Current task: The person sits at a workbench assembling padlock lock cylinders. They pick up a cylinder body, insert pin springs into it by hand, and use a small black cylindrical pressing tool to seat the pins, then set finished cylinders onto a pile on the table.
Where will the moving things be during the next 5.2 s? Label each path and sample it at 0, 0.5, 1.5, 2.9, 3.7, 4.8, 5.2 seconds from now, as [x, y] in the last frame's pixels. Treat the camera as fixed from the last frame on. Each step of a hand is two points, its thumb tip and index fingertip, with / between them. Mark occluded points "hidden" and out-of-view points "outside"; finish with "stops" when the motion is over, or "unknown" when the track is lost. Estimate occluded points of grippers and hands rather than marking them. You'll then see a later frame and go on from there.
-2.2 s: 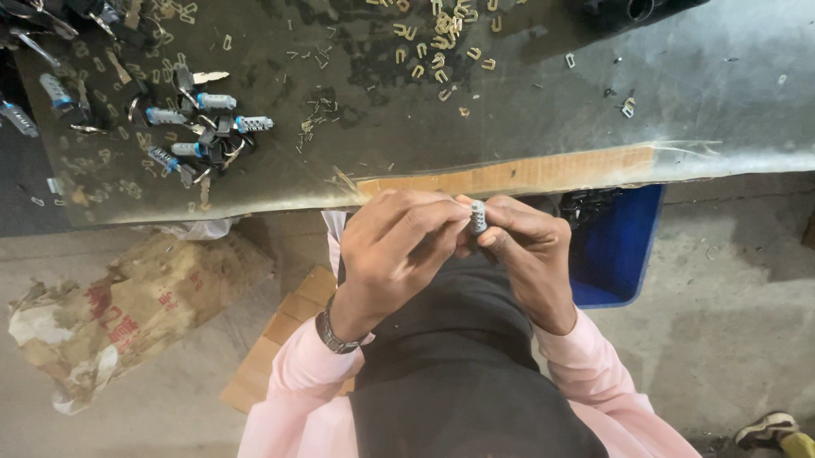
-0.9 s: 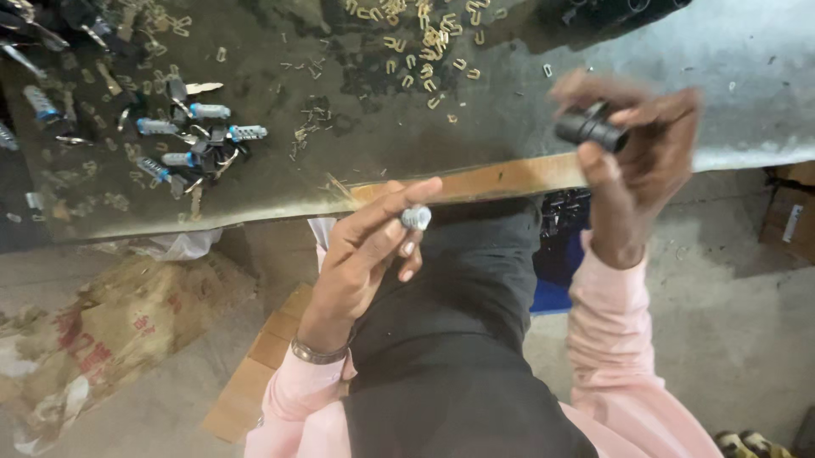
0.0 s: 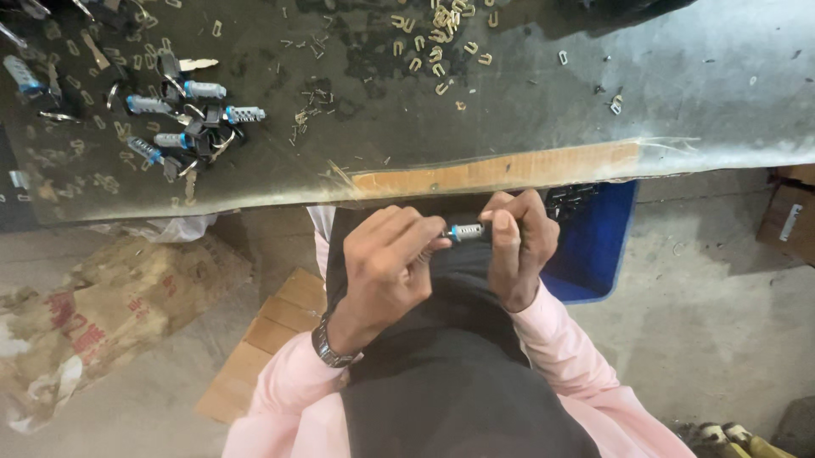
silver and blue lock cylinder with keys: [243, 114] [243, 114] [234, 117] hidden [465, 249] [465, 261] [434, 232]
black cylindrical lock housing: [492, 230] [485, 248] [559, 257] hidden hidden hidden hidden
left hand: [445, 238]/[440, 229] [456, 258]/[462, 249] [249, 118]/[237, 105] [418, 224]/[433, 205] [449, 243]/[446, 232] [454, 271]/[455, 245] [441, 243]/[444, 222]
right hand: [502, 212]/[498, 221] [479, 216]/[492, 237] [514, 235]/[517, 207] [421, 158]/[426, 134] [459, 274]/[471, 249] [488, 270]/[502, 231] outside

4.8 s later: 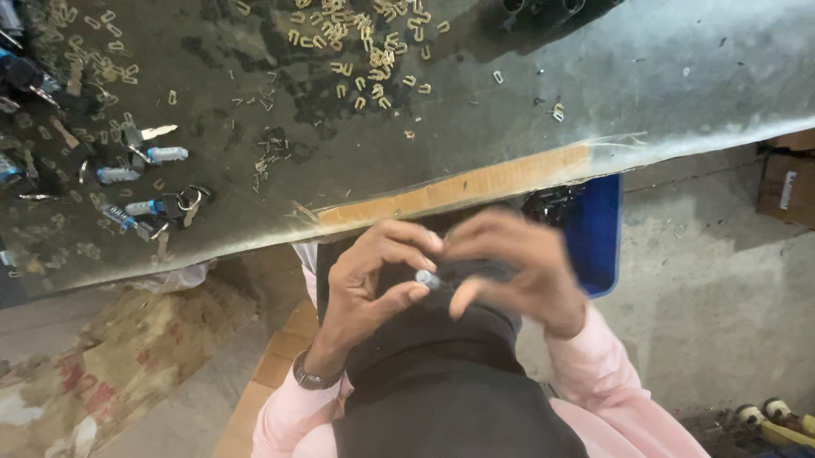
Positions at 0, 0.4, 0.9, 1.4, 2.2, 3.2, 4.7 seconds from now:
silver and blue lock cylinder with keys: [428, 280] [402, 253] [414, 258] [418, 248] [444, 269] hidden hidden
silver and blue lock cylinder with keys: [146, 207] [146, 207] [146, 207] [146, 207] [146, 207] [146, 207] [501, 275]
black cylindrical lock housing: hidden hidden [506, 212] [467, 244] [472, 264] [490, 266] hidden
left hand: [424, 290]/[421, 264] [412, 263]/[414, 242] [398, 266]/[415, 266] [407, 257]/[415, 252] [423, 273]/[421, 266] [457, 274]/[461, 267] [415, 178]/[368, 104]
right hand: [460, 284]/[468, 244] [584, 8]/outside [500, 233]/[527, 188] [487, 251]/[487, 223] [484, 232]/[491, 238] [489, 226]/[497, 249] [491, 278]/[475, 268]

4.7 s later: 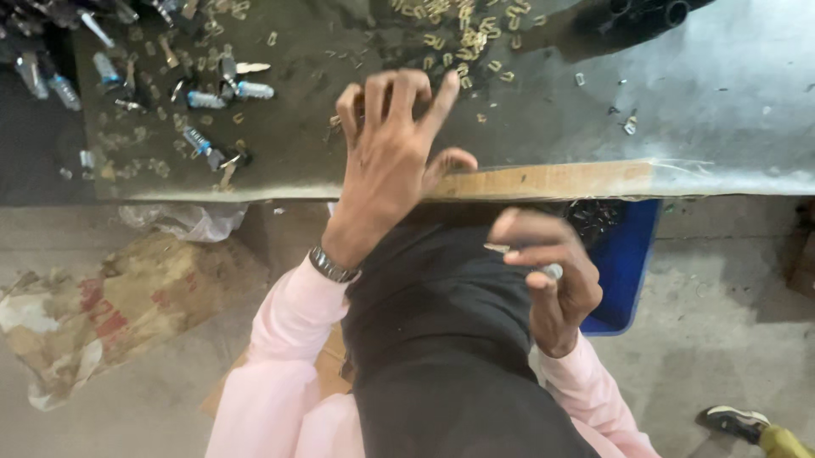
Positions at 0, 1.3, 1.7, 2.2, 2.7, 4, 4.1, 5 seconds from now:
silver and blue lock cylinder with keys: [550, 271] [491, 225] [491, 223] [490, 233] [465, 242] [482, 239] [486, 239] hidden
black cylindrical lock housing: hidden hidden hidden hidden hidden [520, 241] [515, 241] [621, 264]
left hand: [479, 165]/[452, 84] [458, 230]/[458, 211] [464, 225]/[463, 208] [479, 233]/[479, 215] [477, 256]/[470, 230] [466, 241]/[466, 232] [468, 241]/[463, 228] [328, 164]/[332, 159]
right hand: [539, 273]/[519, 263] [498, 242]/[497, 217] [500, 238]/[500, 221] [484, 250]/[504, 236] [639, 107]/[668, 93] [553, 215]/[526, 228] [543, 211]/[520, 228] [632, 234]/[616, 247]

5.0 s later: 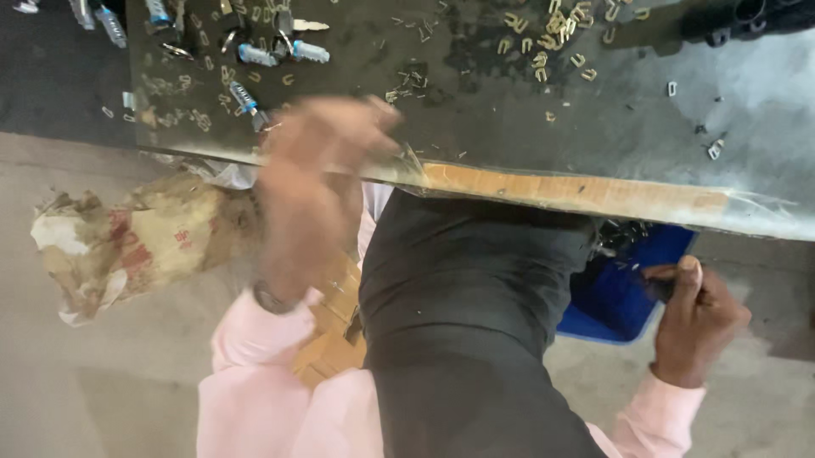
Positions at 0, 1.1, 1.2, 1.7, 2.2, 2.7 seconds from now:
silver and blue lock cylinder with keys: [307, 51] [584, 260] [583, 251] [538, 238] [515, 240] [521, 231]
left hand: [380, 146]/[386, 141] [550, 200]/[545, 91] [526, 220]/[529, 139] [455, 222]/[449, 214] [495, 225]/[496, 213] [491, 228]/[497, 213]
right hand: [682, 259]/[660, 268] [566, 256]/[551, 242] [578, 249]/[558, 235] [522, 253]/[525, 231] [513, 261]/[512, 241] [531, 244]/[516, 206]

